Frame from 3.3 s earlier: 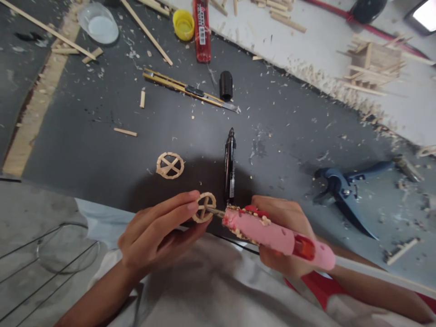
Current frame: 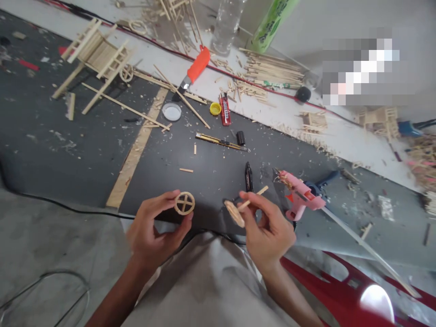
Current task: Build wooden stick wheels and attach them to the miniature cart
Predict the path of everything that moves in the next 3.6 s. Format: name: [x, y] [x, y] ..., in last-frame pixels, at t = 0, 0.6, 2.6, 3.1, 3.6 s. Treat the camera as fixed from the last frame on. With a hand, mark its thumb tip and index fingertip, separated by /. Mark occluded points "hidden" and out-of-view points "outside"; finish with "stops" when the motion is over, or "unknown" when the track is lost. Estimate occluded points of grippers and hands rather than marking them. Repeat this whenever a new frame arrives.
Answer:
small wooden cross-spoked wheel: [185, 203] [205, 200] stops
wooden wheel with axle stick: [234, 213] [240, 200] hidden hidden [229, 221]
left hand: [184, 211]/[174, 203] [205, 207]/[202, 194] stops
right hand: [242, 205]/[242, 193] [225, 205]/[220, 205] unknown

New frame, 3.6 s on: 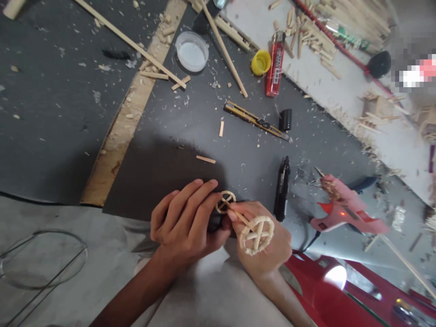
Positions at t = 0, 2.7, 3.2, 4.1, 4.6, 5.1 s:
wooden wheel with axle stick: [257, 235] [233, 214] stops
right hand: [230, 213]/[224, 211] [242, 213]/[235, 232] [240, 210]/[235, 231] [238, 212]/[227, 226] stops

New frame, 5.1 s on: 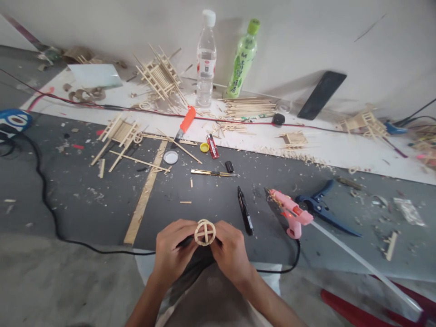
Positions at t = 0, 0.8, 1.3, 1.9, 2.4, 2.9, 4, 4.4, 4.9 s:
wooden wheel with axle stick: [205, 233] [205, 234] [202, 221] [204, 216] [204, 216] [204, 216] [202, 213] [201, 215] [214, 220]
left hand: [204, 235]/[207, 230] [201, 233]/[207, 228] [201, 231]/[205, 223] [202, 227]/[203, 221] [201, 226]/[203, 221] [202, 226]/[203, 221] [198, 226]/[202, 220] [196, 226]/[201, 221] [197, 234]/[200, 224]
right hand: [207, 229]/[207, 244] [207, 228]/[205, 239] [207, 227]/[200, 233] [207, 229]/[198, 231] [199, 227]/[203, 229] [200, 226]/[203, 227] [207, 229]/[201, 223] [206, 228]/[200, 227] [209, 230]/[201, 232]

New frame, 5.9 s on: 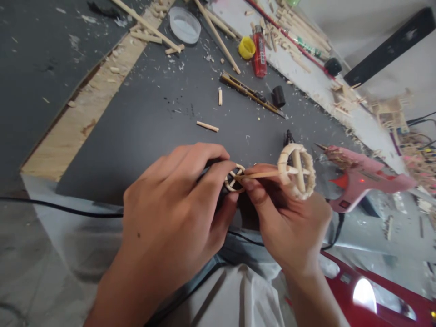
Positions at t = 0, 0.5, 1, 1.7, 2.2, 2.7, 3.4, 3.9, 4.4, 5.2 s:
pink hot glue gun: [363, 175] [363, 175] [363, 175] [363, 175] [363, 175] [363, 175] [363, 175] [363, 175] [362, 173] outside
small wooden cross-spoked wheel: [235, 178] [236, 177] [235, 178] [233, 178] [235, 178] [234, 177] [236, 179] [250, 180] [254, 179] [282, 179]
wooden wheel with axle stick: [296, 172] [292, 161] [302, 168] [297, 175] [291, 170] [287, 168] [277, 168] [249, 156] [238, 155] [265, 85]
left hand: [227, 186]/[236, 167] [227, 186]/[237, 171] [227, 187]/[237, 168] [226, 187]/[235, 170] [227, 187]/[234, 172] [230, 191]/[237, 172] [257, 179]/[267, 181] [248, 173]/[247, 164] [251, 171]/[247, 159] [277, 143]/[271, 136]
right hand: [249, 180]/[241, 179] [246, 181]/[239, 173] [248, 179]/[241, 176] [249, 179]/[235, 178] [250, 178]/[235, 180] [243, 180]/[236, 172] [244, 179]/[239, 187] [372, 228]/[376, 244] [343, 172]/[340, 171] [388, 192]/[389, 191]

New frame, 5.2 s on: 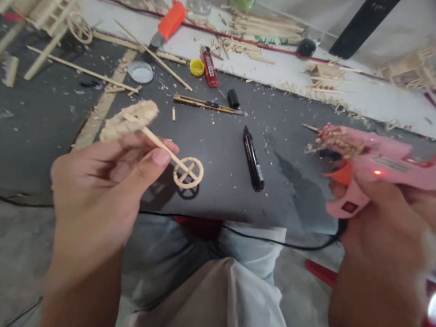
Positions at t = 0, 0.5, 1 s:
pink hot glue gun: [378, 165] [356, 156] [341, 149]
small wooden cross-spoked wheel: [189, 173] [216, 158] [243, 173]
wooden wheel with axle stick: [130, 121] hidden [140, 81]
left hand: [171, 148]/[167, 144] [181, 101]/[182, 118] [207, 128]/[205, 138]

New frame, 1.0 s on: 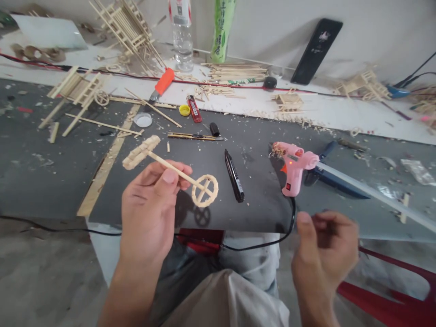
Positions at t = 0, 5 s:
pink hot glue gun: [294, 163] [242, 213]
small wooden cross-spoked wheel: [205, 191] [189, 200]
wooden wheel with axle stick: [142, 152] [179, 168]
left hand: [179, 167]/[180, 172] [187, 185]/[187, 184]
right hand: [297, 211]/[310, 211] [228, 224]/[237, 237]

